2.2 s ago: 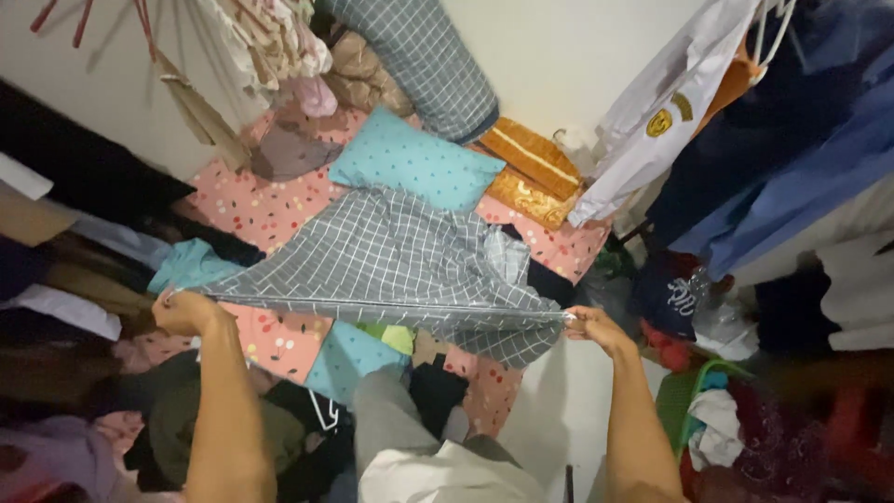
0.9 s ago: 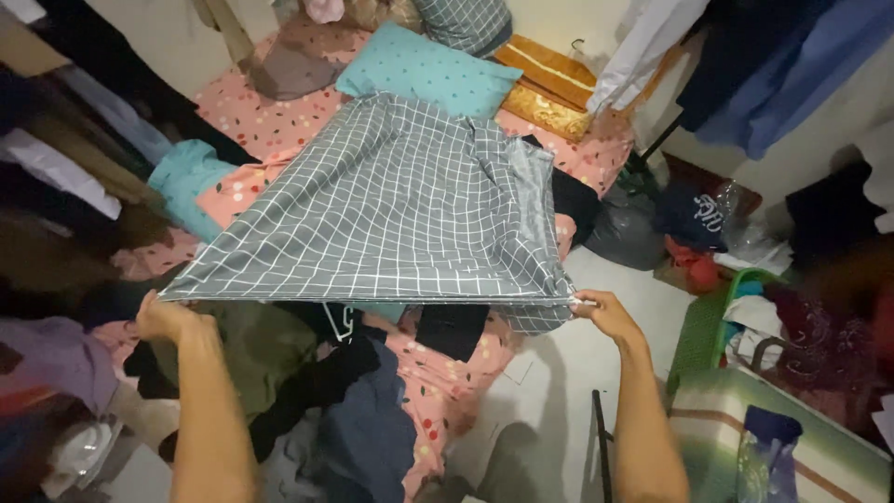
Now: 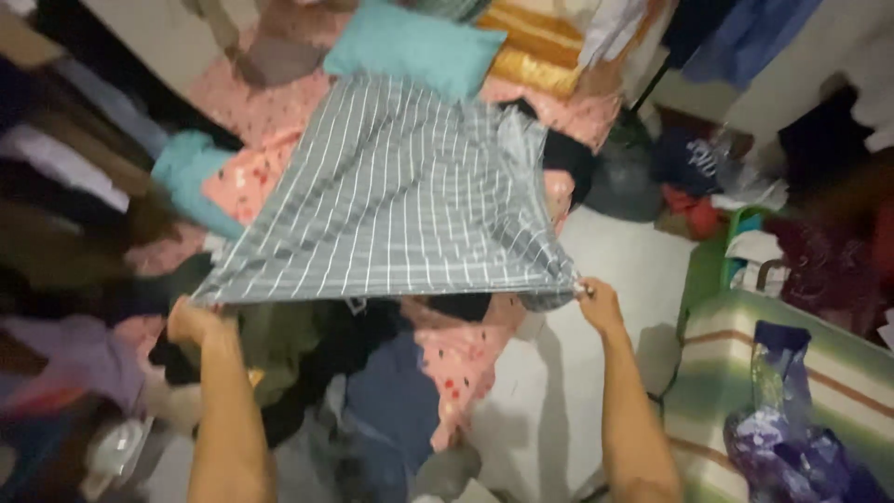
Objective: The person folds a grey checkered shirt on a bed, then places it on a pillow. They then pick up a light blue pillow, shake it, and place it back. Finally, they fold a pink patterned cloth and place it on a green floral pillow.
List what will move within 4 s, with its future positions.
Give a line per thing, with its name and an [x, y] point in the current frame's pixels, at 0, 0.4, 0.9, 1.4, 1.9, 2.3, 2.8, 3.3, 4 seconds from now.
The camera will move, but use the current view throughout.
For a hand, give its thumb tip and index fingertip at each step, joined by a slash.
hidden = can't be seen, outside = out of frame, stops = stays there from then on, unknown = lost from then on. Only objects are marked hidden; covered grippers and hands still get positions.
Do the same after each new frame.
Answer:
grey checkered cloth: [405, 203] [413, 203] [414, 182] [419, 170] [410, 152] [417, 168] [414, 170] [400, 136] [318, 90]
left hand: [174, 291]/[176, 289] [199, 261]/[201, 254] [218, 163]/[216, 162] [271, 101]/[272, 97] [355, 90]/[330, 74] [363, 199]/[349, 193] [343, 205]/[345, 215] [309, 157]/[303, 170] [118, 99]/[111, 123]
right hand: [579, 295]/[576, 284] [577, 272]/[570, 263] [576, 220]/[577, 217] [553, 167]/[554, 168] [509, 140]/[531, 127] [492, 212]/[499, 208] [480, 232]/[477, 243] [499, 140]/[504, 149] outside

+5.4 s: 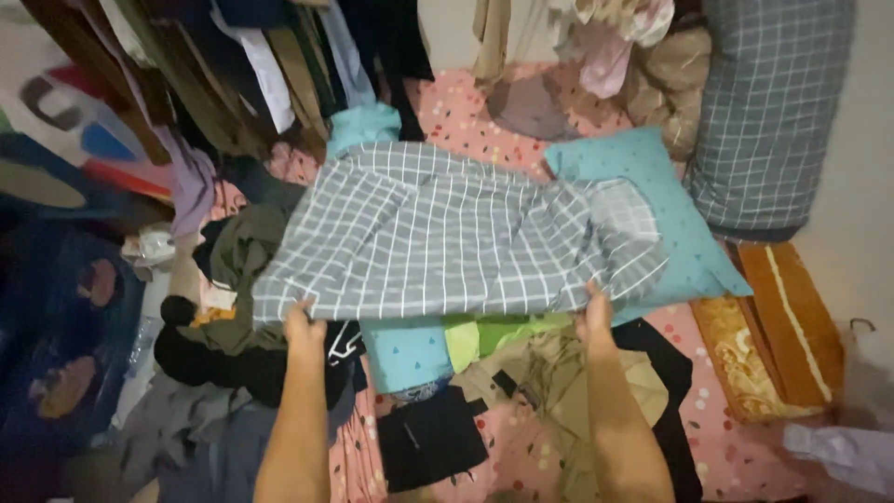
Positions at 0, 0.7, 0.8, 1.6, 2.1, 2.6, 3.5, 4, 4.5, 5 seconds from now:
grey checkered cloth: [454, 238] [446, 252] [443, 243] [416, 228] [420, 225] [411, 228] [431, 165] [427, 276] [433, 268] [427, 220]
left hand: [311, 292]/[303, 295] [334, 296]/[331, 285] [369, 280]/[371, 262] [396, 247]/[384, 260] [347, 184]/[337, 189] [258, 119]/[251, 131] [320, 229]/[321, 226] [353, 338]/[348, 344] [352, 321]/[348, 326] [352, 184]/[348, 188]
right hand: [591, 279]/[590, 280] [559, 277]/[561, 268] [510, 259]/[511, 246] [430, 292]/[401, 278] [482, 264]/[484, 251] [590, 133]/[570, 116] [555, 217]/[553, 208] [531, 345]/[518, 329] [528, 324]/[522, 318] [511, 172]/[517, 172]

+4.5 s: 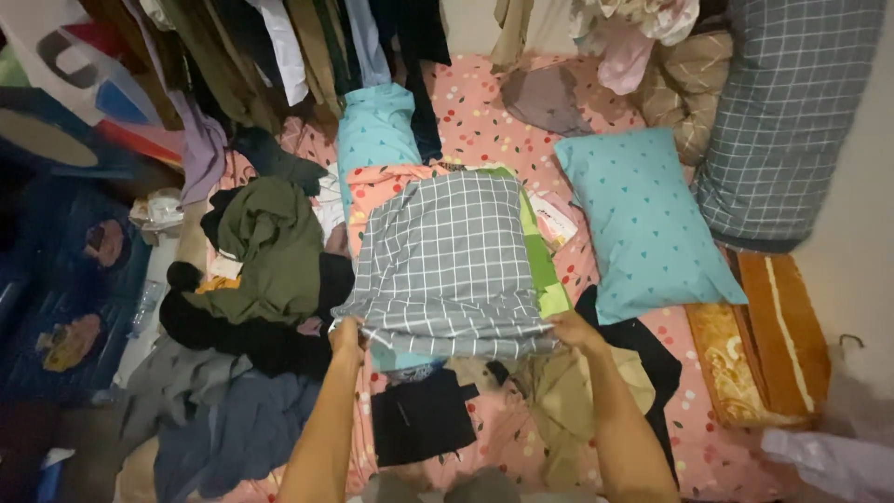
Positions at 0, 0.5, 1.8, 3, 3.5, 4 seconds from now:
grey checkered cloth: [450, 265] [448, 214] stops
light blue pillow: [645, 224] [645, 224] [645, 224] [645, 224] [645, 224] [654, 206]
left hand: [362, 317]/[357, 322] [372, 170]/[367, 174] [480, 297]/[467, 262] [659, 296]/[647, 257] [657, 217]/[647, 192] [630, 196]/[601, 186]
right hand: [549, 333]/[542, 325] [544, 169]/[550, 169] [568, 282]/[590, 266] [787, 326]/[814, 312] [771, 249]/[798, 239] [713, 243]/[738, 241]

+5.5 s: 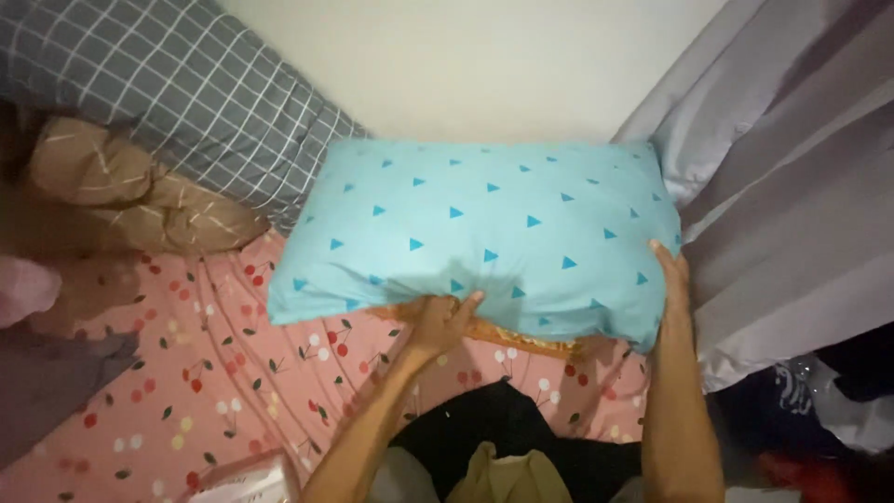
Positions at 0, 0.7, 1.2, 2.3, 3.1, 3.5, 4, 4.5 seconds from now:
grey checkered cloth: outside outside outside outside outside outside outside [348, 391]
light blue pillow: [482, 238] [447, 208] [440, 211] [453, 284] stops
left hand: [473, 297]/[452, 333] [395, 240]/[394, 209] [394, 207]/[396, 186] [237, 436]/[209, 401] outside outside outside [309, 428]/[306, 425]
right hand: [645, 241]/[653, 244] [494, 251]/[513, 218] [485, 221]/[502, 198] [363, 351]/[362, 308] outside outside outside [355, 412]/[347, 361]

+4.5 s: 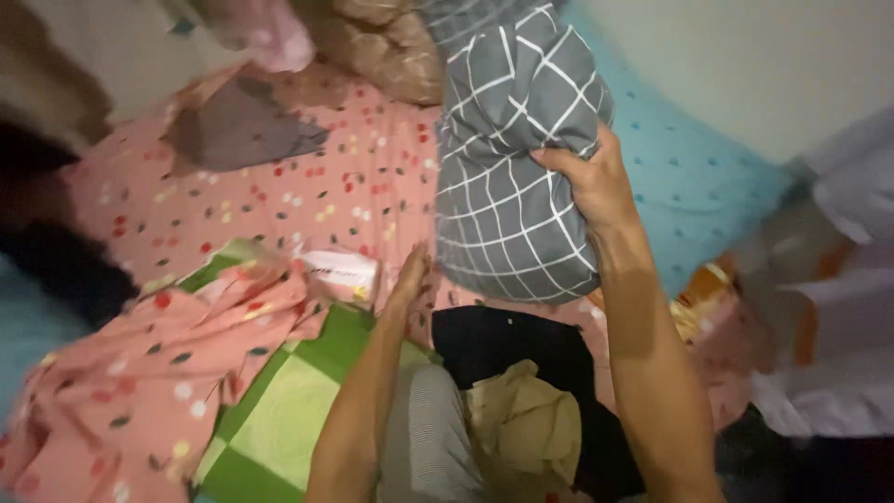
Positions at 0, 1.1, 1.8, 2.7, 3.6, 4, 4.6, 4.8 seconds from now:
grey checkered cloth: [520, 168] [666, 108] [640, 129] [596, 178] stops
left hand: [424, 241]/[416, 246] [565, 52]/[550, 44] [617, 110]/[615, 85] [468, 144]/[463, 112] [248, 418]/[191, 395] outside outside outside
right hand: [535, 162]/[549, 125] [778, 146]/[807, 155] [658, 146]/[680, 132] [554, 142]/[577, 122] [349, 328]/[341, 277] [364, 501]/[335, 436] outside outside

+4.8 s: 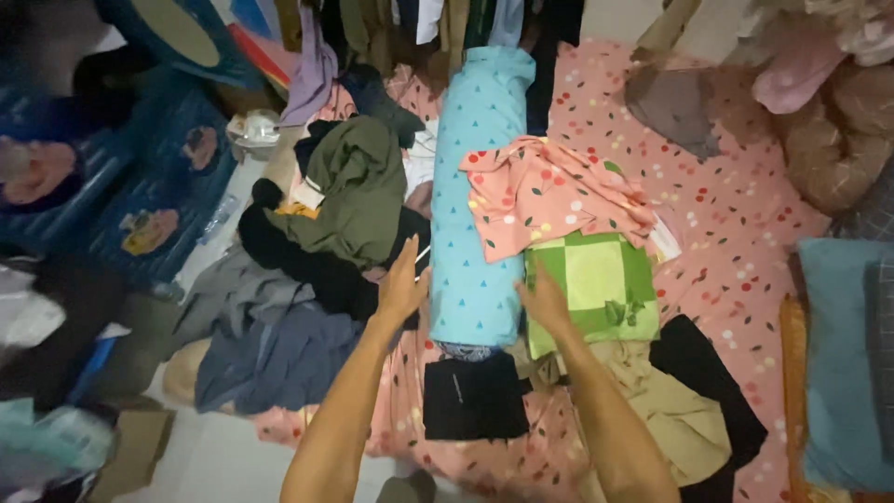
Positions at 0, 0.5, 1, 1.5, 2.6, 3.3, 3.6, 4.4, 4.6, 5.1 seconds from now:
long light blue bolster: [468, 203] [456, 203] [461, 196] [470, 198] [557, 231] [560, 219] [572, 253] [685, 260] [682, 286] [843, 296]
left hand: [429, 265]/[416, 229] [428, 298]/[425, 273] [446, 305]/[429, 305] [434, 234]/[429, 257] [534, 231]/[519, 191] [521, 141]/[501, 165] [582, 307]/[556, 192] [837, 208]/[851, 174] [883, 187]/[864, 154] [730, 320]/[690, 266]
right hand: [514, 279]/[534, 251] [485, 305]/[509, 293] [478, 286]/[510, 284] [521, 236]/[523, 244] [689, 211]/[689, 203] [777, 117]/[753, 146] [787, 166]/[763, 194] [683, 364]/[728, 323] [705, 346]/[753, 313] outside

